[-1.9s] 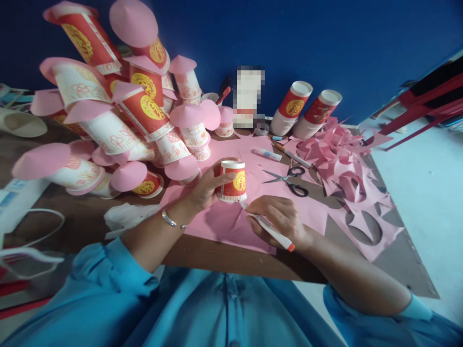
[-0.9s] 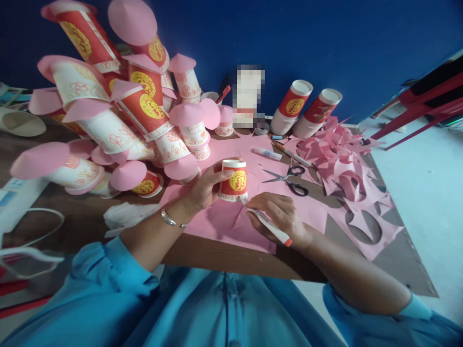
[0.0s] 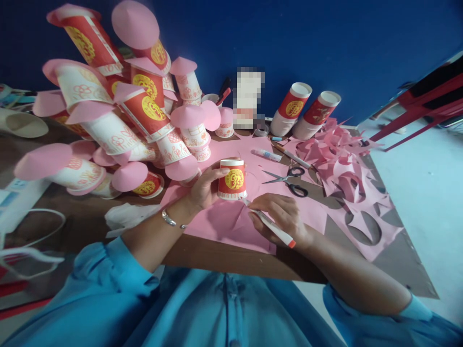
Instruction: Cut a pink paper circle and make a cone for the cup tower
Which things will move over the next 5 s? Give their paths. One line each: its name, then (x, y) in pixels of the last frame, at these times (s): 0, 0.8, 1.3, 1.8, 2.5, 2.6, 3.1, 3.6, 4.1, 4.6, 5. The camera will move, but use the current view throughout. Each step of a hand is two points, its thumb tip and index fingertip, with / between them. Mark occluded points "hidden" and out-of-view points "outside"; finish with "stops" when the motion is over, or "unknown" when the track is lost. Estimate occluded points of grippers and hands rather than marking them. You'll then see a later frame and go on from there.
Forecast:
white marker with red end: (273, 227) (271, 226) (272, 227) (271, 231) (270, 228) (270, 228) (270, 227) (269, 228) (274, 230) (273, 213) (269, 188)
right hand: (252, 212)/(248, 212) (251, 213)/(246, 211) (252, 213)/(246, 213) (250, 216)/(246, 217) (250, 213)/(246, 215) (250, 213)/(245, 215) (250, 212)/(247, 211) (250, 214)/(246, 215) (252, 216)/(248, 214) (255, 209)/(249, 202) (243, 209)/(260, 167)

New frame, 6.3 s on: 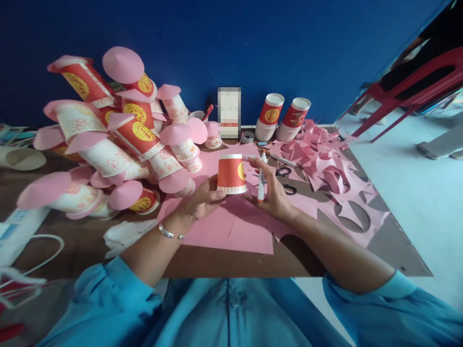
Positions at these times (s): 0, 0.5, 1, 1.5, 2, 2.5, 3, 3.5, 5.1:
white marker with red end: (262, 178) (260, 183) (261, 185) (262, 186) (262, 187) (261, 189) (262, 188) (264, 188) (273, 212)
left hand: (228, 193)/(237, 177) (235, 193)/(232, 169) (240, 199)/(235, 171) (240, 198)/(239, 173) (240, 200)/(230, 172) (241, 202)/(234, 171) (236, 200)/(233, 169) (241, 202)/(230, 166) (232, 195)/(229, 173)
right hand: (241, 199)/(256, 159) (242, 198)/(249, 167) (242, 199)/(249, 169) (242, 199)/(248, 168) (242, 197)/(248, 171) (243, 197)/(245, 175) (243, 195)/(246, 175) (243, 193)/(246, 175) (254, 206)/(254, 196)

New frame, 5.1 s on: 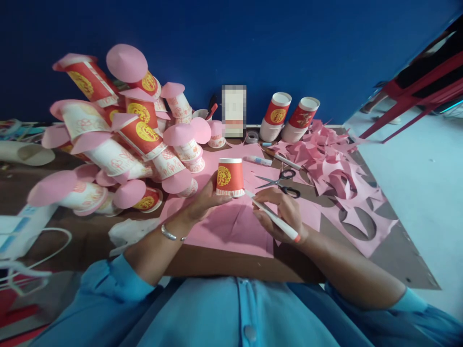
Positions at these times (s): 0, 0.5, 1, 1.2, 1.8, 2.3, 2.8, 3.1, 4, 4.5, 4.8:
red paper cup with gold emblem and fringed rim: (230, 177) (229, 175) (228, 175) (228, 175) (225, 172) (219, 167) (229, 173) (225, 170) (228, 175) stops
white marker with red end: (275, 218) (269, 192) (265, 193) (266, 194) (267, 197) (265, 196) (261, 203) (269, 200) (267, 192) (265, 189) (262, 183)
left hand: (234, 197)/(232, 174) (233, 198)/(228, 170) (232, 195)/(228, 171) (234, 194)/(229, 173) (229, 192)/(228, 169) (220, 187)/(224, 160) (228, 192)/(235, 169) (224, 191)/(229, 164) (237, 195)/(229, 174) stops
right hand: (256, 211)/(256, 200) (257, 194)/(253, 182) (254, 192)/(248, 183) (255, 191)/(249, 184) (254, 194)/(252, 183) (254, 194)/(246, 185) (250, 203)/(240, 188) (255, 199)/(249, 183) (249, 193)/(246, 183) (250, 191)/(247, 180) (249, 185)/(247, 176)

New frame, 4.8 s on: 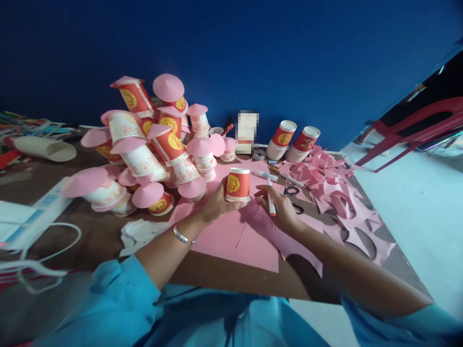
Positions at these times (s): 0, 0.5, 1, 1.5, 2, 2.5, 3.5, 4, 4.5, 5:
white marker with red end: (271, 197) (265, 190) (264, 191) (273, 196) (272, 214) (275, 218) (265, 211) (264, 213) (270, 209) (272, 222)
left hand: (248, 204)/(240, 182) (246, 201)/(237, 179) (247, 201)/(240, 178) (247, 197)/(236, 180) (248, 196)/(236, 180) (246, 198)/(236, 176) (242, 200)/(241, 175) (242, 197)/(243, 175) (242, 198)/(242, 177) (238, 197)/(241, 183)
right hand: (258, 197)/(256, 188) (252, 187)/(253, 175) (248, 202)/(252, 175) (263, 201)/(258, 179) (258, 210)/(256, 200) (256, 210)/(256, 206) (254, 211)/(246, 205) (254, 213)/(244, 211) (256, 218)/(249, 202) (257, 225)/(251, 201)

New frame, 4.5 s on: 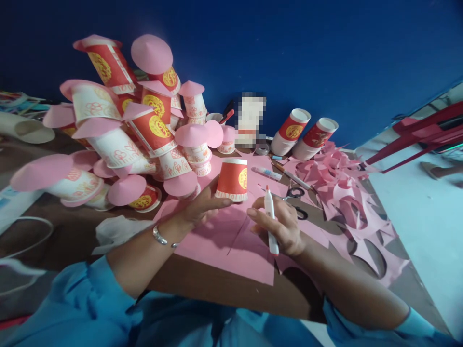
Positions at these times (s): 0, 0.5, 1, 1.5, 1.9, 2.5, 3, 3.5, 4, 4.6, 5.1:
white marker with red end: (271, 222) (272, 241) (272, 240) (267, 236) (273, 211) (262, 218) (262, 213) (264, 221) (264, 235) (262, 236) (264, 232)
left hand: (237, 203)/(239, 175) (233, 202)/(237, 183) (238, 205)/(237, 177) (241, 206)/(235, 177) (231, 196)/(234, 172) (235, 199)/(238, 175) (236, 201)/(238, 183) (230, 199)/(233, 189) (239, 206)/(240, 180) (245, 207)/(230, 175) (247, 213)/(233, 174)
right hand: (252, 230)/(244, 211) (252, 241)/(247, 211) (247, 226)/(247, 216) (246, 224)/(243, 215) (257, 205)/(254, 193) (249, 213)/(242, 207) (248, 212)/(244, 201) (248, 223)/(243, 208) (246, 240)/(238, 214) (246, 225)/(242, 222) (248, 220)/(246, 213)

